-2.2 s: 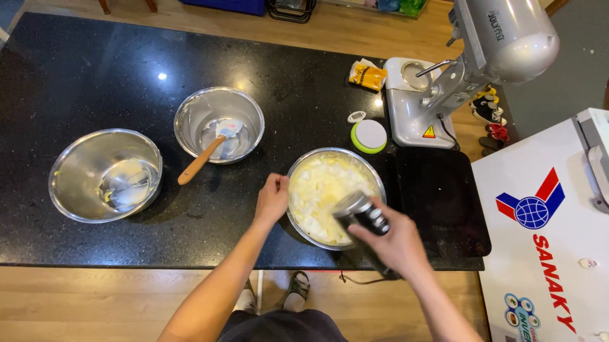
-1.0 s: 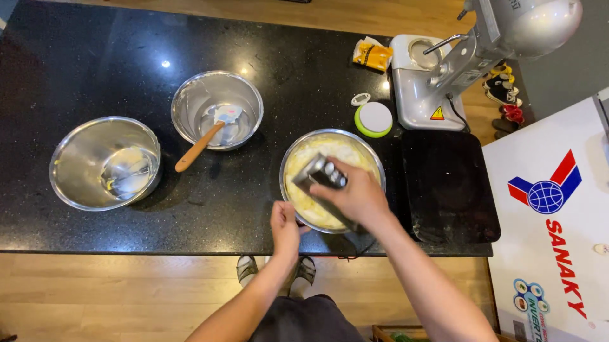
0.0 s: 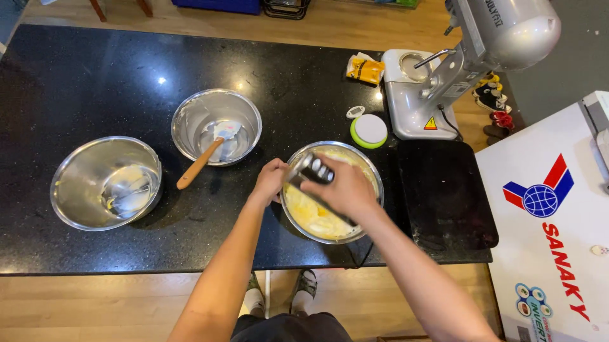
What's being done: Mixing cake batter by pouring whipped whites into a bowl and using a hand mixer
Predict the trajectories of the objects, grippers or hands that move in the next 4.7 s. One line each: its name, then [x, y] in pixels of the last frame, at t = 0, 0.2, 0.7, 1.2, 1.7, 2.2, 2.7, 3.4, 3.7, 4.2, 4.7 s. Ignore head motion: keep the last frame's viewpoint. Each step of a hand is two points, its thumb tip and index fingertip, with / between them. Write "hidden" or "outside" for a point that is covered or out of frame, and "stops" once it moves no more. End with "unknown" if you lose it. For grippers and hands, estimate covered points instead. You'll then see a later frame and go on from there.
black and silver electric hand mixer: [315, 182] [344, 167] [359, 231] [355, 187] [341, 225] [352, 176] [337, 227] [354, 225] [313, 195] [363, 208] [325, 188]
left hand: [288, 166]/[291, 174] [285, 168]/[289, 177] [277, 188]/[282, 195] [283, 206]/[288, 215] [291, 167]/[294, 176] [272, 179]/[278, 186] [275, 210]/[283, 215] [272, 178]/[274, 187] [281, 167]/[285, 176] [273, 183]/[278, 190] [287, 219]/[296, 224]
right hand: [302, 186]/[317, 156] [332, 172]/[347, 140] [342, 240]/[360, 205] [339, 188]/[357, 161] [322, 228]/[339, 194] [341, 183]/[355, 150] [322, 235]/[337, 197] [339, 230]/[356, 196] [294, 198]/[312, 167] [347, 214]/[367, 181] [310, 188]/[323, 162]

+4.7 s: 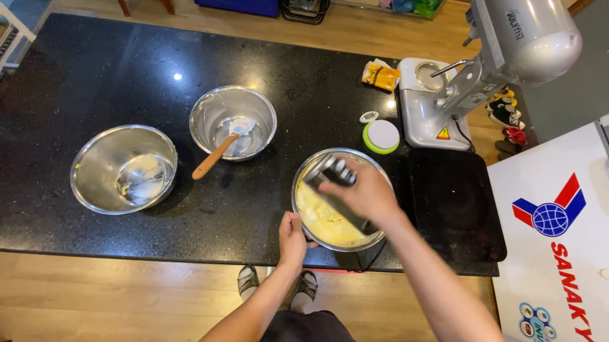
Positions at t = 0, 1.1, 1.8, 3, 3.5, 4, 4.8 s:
black and silver electric hand mixer: [337, 186] [351, 170] [339, 191] [366, 171] [379, 227] [354, 177] [330, 176]
steel bowl of yellow batter: [343, 199] [336, 192] [336, 191] [325, 192] [340, 195] stops
left hand: [296, 216]/[304, 221] [286, 176]/[292, 183] [295, 213]/[297, 214] [284, 183]/[286, 177] [292, 182]/[296, 188] [288, 198]/[293, 205] [293, 169]/[298, 174]
right hand: [322, 185]/[337, 161] [338, 173]/[355, 142] [329, 200]/[342, 170] [357, 178]/[368, 147] [363, 231]/[378, 196] [342, 177]/[358, 148] [315, 180]/[328, 149]

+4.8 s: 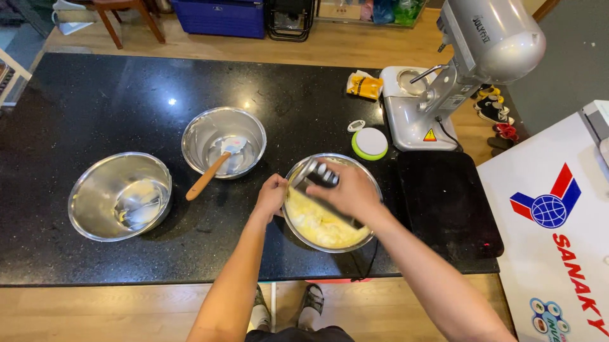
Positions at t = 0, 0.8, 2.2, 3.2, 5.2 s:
black and silver electric hand mixer: [322, 186] [330, 228] [349, 175] [357, 199] [377, 208]
left hand: [287, 182]/[293, 187] [278, 207]/[285, 213] [276, 192]/[282, 198] [272, 207]/[277, 216] unknown
right hand: [308, 191]/[317, 161] [316, 235]/[328, 199] [338, 185]/[351, 151] [343, 206]/[358, 172] [359, 212]/[361, 186]

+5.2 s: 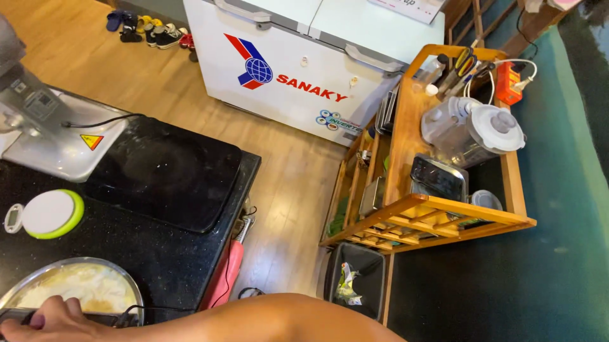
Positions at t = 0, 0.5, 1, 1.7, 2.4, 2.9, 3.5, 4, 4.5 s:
black and silver electric hand mixer: [62, 321] outside outside outside outside outside outside outside outside
steel bowl of yellow batter: [74, 304] [74, 304] [74, 304] [74, 304] [87, 328] [88, 326] [84, 325] [91, 320] [91, 320]
right hand: outside/[5, 340] [242, 248]/[189, 268] unknown

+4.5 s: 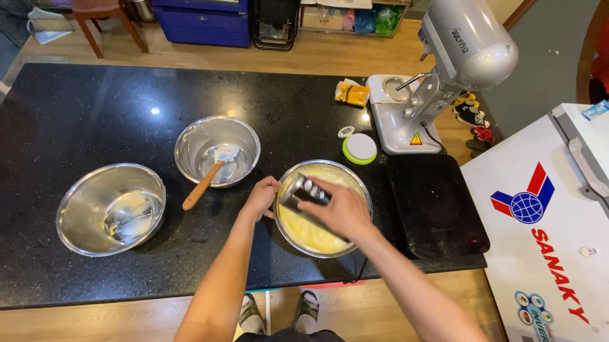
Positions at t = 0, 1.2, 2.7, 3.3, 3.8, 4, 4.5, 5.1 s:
black and silver electric hand mixer: [310, 201] [325, 223] [361, 190] [328, 229] [367, 206] [362, 232] [329, 176] [377, 233]
left hand: [278, 184]/[282, 192] [276, 228]/[285, 230] [270, 196]/[277, 203] [276, 219]/[283, 225] [278, 202]/[279, 210] [281, 183]/[283, 192] [281, 183]/[286, 191] [274, 199]/[277, 209]
right hand: [299, 207]/[308, 178] [315, 227]/[327, 198] [351, 196]/[365, 167] [319, 234]/[329, 203] [353, 210]/[371, 183] [348, 236]/[361, 205] [321, 184]/[328, 154] [368, 236]/[382, 208]

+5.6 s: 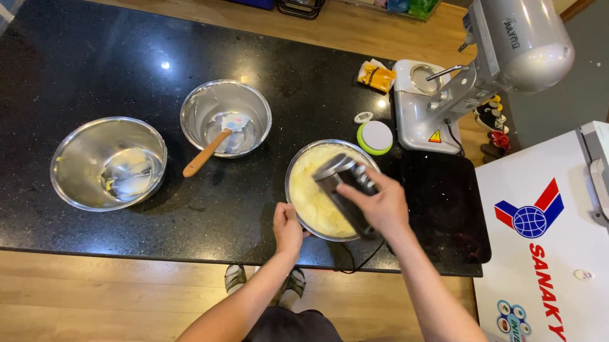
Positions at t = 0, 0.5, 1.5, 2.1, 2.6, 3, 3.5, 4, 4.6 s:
black and silver electric hand mixer: [346, 190] [357, 225] [378, 238] [351, 175] [321, 204] [352, 159] [358, 236] [358, 193] [326, 164]
left hand: [289, 206]/[297, 211] [290, 163]/[292, 172] [279, 186]/[285, 193] [281, 201]/[288, 208] [289, 159]/[293, 167] [279, 168]/[286, 176] [274, 188]/[281, 196] [274, 196]/[281, 205] [272, 147]/[280, 174]
right hand: [337, 192]/[354, 167] [343, 230]/[361, 199] [363, 238]/[383, 209] [341, 175]/[359, 148] [309, 210]/[323, 177] [343, 162]/[362, 136] [342, 238]/[360, 205] [344, 196]/[364, 168] [315, 171]/[329, 144]

